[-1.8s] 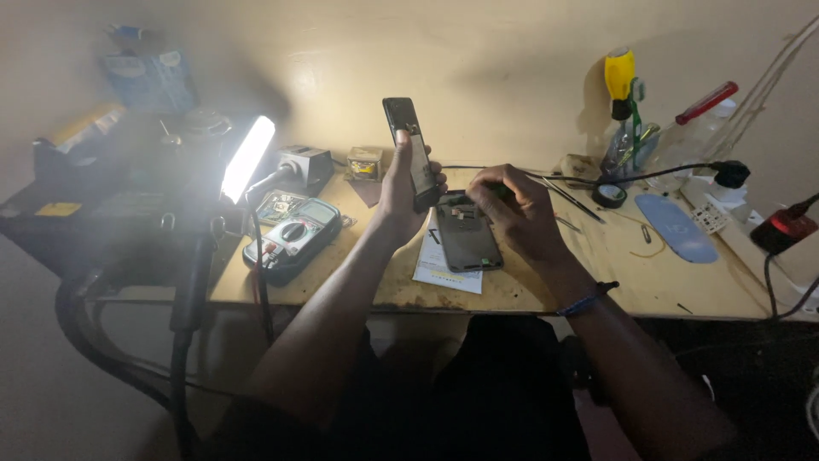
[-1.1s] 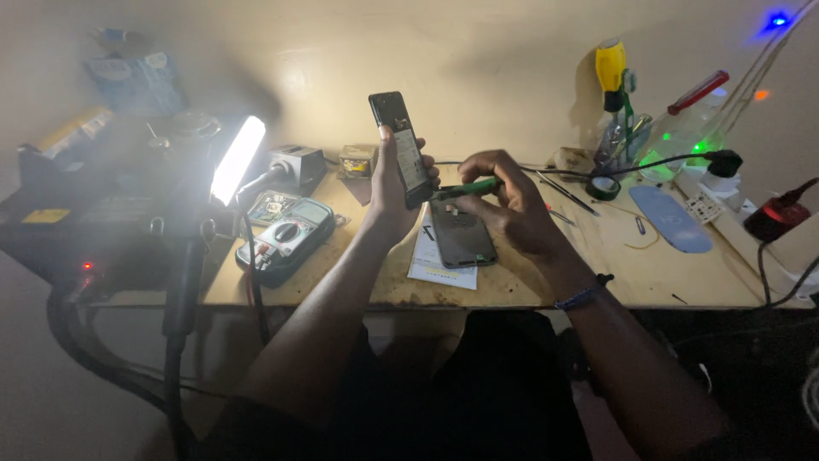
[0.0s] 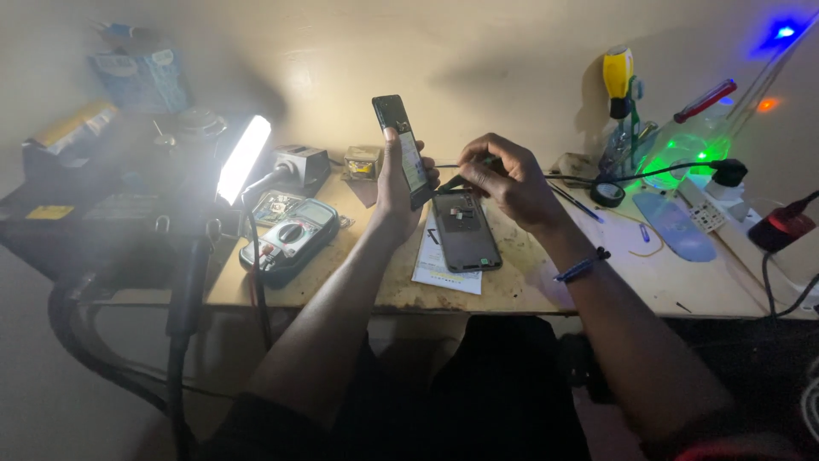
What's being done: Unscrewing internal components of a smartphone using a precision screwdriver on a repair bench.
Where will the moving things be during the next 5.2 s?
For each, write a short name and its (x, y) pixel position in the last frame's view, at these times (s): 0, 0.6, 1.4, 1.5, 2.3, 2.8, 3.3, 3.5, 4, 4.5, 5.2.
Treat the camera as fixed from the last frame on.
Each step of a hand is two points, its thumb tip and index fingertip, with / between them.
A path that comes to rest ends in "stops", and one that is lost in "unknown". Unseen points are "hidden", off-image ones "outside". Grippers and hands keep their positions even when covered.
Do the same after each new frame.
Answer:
black smartphone with exposed battery: (404, 151) (401, 151) (401, 152) (401, 153) (441, 174) (432, 169) (412, 157) (412, 157) (399, 149) stops
green precision screwdriver: (466, 179) (465, 182) (469, 181) (469, 180) (506, 186) (506, 177) (480, 174) (479, 174) (469, 175) stops
small black phone speaker cover: (421, 199) (418, 197) (417, 198) (418, 198) (428, 220) (427, 216) (426, 198) (427, 198) (419, 195) stops
left hand: (386, 129)/(422, 145) (384, 129)/(416, 146) (381, 128)/(416, 148) (383, 128)/(417, 148) (454, 167)/(469, 195) (440, 156)/(460, 183) (409, 136)/(437, 151) (410, 136)/(437, 150) (404, 135)/(419, 143) (408, 139)/(415, 153) (411, 137)/(418, 156)
right hand: (462, 166)/(460, 163) (463, 175)/(465, 168) (466, 179)/(467, 170) (467, 178)/(469, 170) (504, 179)/(515, 170) (514, 171)/(527, 160) (471, 177)/(483, 166) (467, 175)/(479, 166) (462, 180)/(474, 170) (461, 178)/(464, 156) (470, 173)/(468, 158)

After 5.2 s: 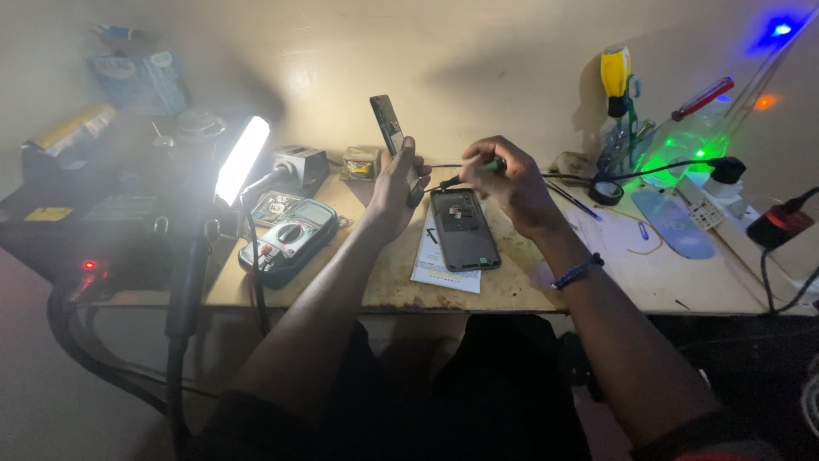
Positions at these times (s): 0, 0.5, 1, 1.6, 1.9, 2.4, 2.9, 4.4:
black smartphone with exposed battery: (395, 145) (393, 144) (394, 143) (393, 142) (405, 155) (433, 175) (408, 159) (393, 159)
green precision screwdriver: (466, 175) (465, 175) (467, 174) (474, 170) (503, 178) (509, 179) (518, 161) hidden
small black phone speaker cover: (416, 195) (415, 194) (415, 194) (415, 194) (415, 202) (425, 223) (416, 205) (407, 202)
left hand: (407, 135)/(415, 155) (407, 134)/(414, 154) (407, 136)/(414, 154) (407, 136)/(413, 151) (427, 148)/(436, 154) (444, 176)/(460, 190) (422, 156)/(437, 161) (404, 149)/(418, 159)
right hand: (466, 171)/(464, 156) (464, 177)/(467, 156) (462, 170)/(469, 159) (470, 163)/(476, 155) (502, 164)/(510, 154) (511, 161)/(520, 152) (517, 157)/(513, 148) (458, 204)/(473, 207)

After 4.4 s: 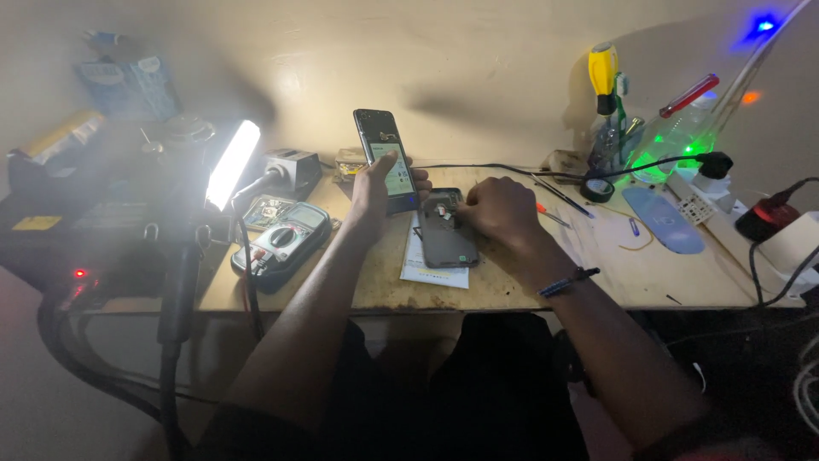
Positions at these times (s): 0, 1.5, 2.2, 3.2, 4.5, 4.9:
black smartphone with exposed battery: (386, 161) (379, 161) (377, 160) (367, 161) (400, 157) (398, 157)
green precision screwdriver: hidden hidden hidden (461, 237) (469, 202) (469, 202)
gray phone back cover: (447, 229) (440, 228) (440, 228) (431, 221) stops
left hand: (397, 152)/(412, 161) (387, 151)/(401, 163) (386, 150)/(400, 160) (375, 153)/(390, 163) (365, 130)/(430, 151) (366, 133)/(427, 149)
right hand: (453, 205)/(468, 208) (449, 208)/(448, 206) (450, 211)/(453, 208) (449, 288)/(443, 209) (460, 165)/(463, 162) (508, 162)/(508, 161)

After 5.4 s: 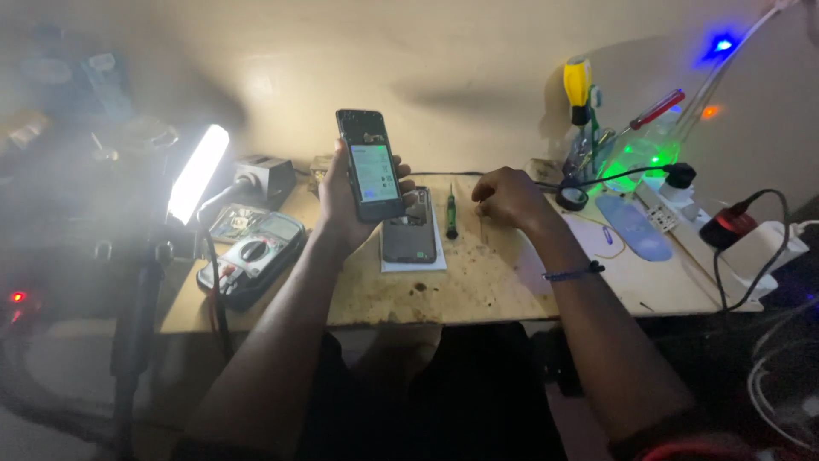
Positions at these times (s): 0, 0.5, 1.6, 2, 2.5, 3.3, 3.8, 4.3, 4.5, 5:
thin metal pry tool: (481, 228) (481, 228) hidden hidden (428, 174) (429, 173) (429, 177) (428, 189) stops
left hand: (337, 138)/(400, 156) (331, 138)/(397, 155) (340, 128)/(407, 140) (338, 131)/(403, 143) (330, 141)/(391, 146) stops
right hand: (478, 210)/(471, 199) (468, 213)/(463, 202) (469, 209)/(473, 217) (470, 188)/(474, 190) (434, 171)/(433, 166) (424, 177)/(424, 173) (429, 180)/(430, 175) stops

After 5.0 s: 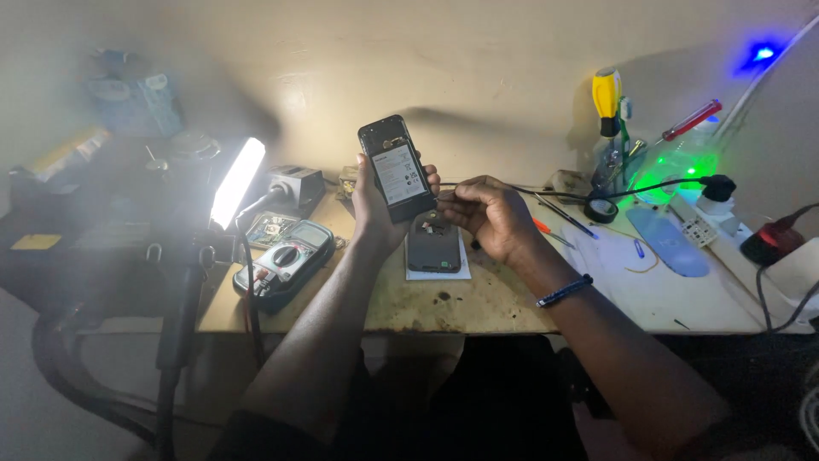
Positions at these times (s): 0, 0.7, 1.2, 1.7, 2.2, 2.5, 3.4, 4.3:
thin metal pry tool: (453, 199) (455, 185) (453, 193) (453, 200) (457, 186) (457, 183) (457, 193) (455, 197)
right hand: (457, 189)/(459, 186) (449, 187)/(449, 184) (458, 188)/(461, 185) (455, 190)/(458, 185) (461, 181)/(464, 176) (457, 182)/(458, 179) (456, 196)/(453, 193) (476, 179)/(476, 173)

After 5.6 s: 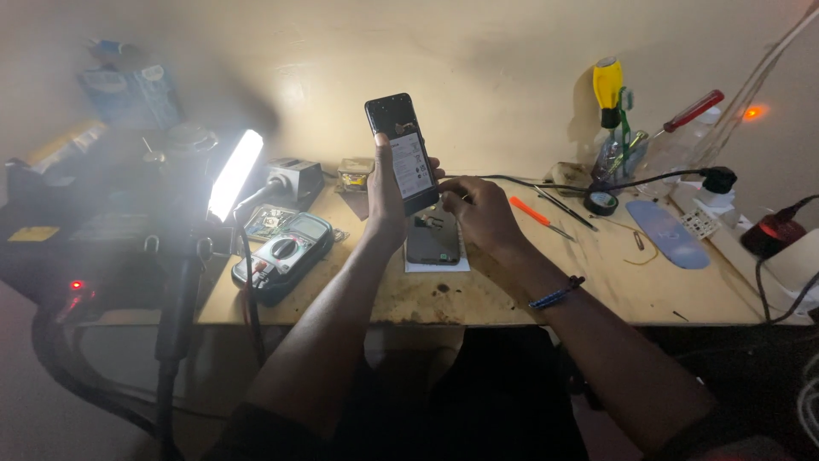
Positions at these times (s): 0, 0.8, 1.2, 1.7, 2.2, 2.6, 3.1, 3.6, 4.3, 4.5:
black smartphone with exposed battery: (403, 154) (405, 155) (405, 154) (379, 154) (371, 152) (384, 154) (409, 160) (410, 158) (423, 157) (422, 158)
small black phone speaker cover: (421, 201) (422, 202) (422, 202) (437, 183) (431, 196) (434, 199) hidden hidden hidden hidden
left hand: (378, 135)/(421, 143) (379, 134)/(425, 149) (375, 132)/(421, 148) (348, 135)/(392, 141) (338, 137)/(383, 137) (347, 137)/(403, 138) (379, 138)/(429, 146) (379, 137)/(429, 143) (396, 139)/(439, 148) (400, 137)/(439, 150)
right hand: (444, 193)/(436, 186) (441, 197)/(436, 189) (443, 194)/(444, 186) (457, 186)/(456, 179) (451, 203)/(451, 199) (473, 183)/(470, 171) (498, 198)/(486, 197) (480, 184)/(480, 183) (435, 206)/(447, 206) (432, 203)/(445, 204)

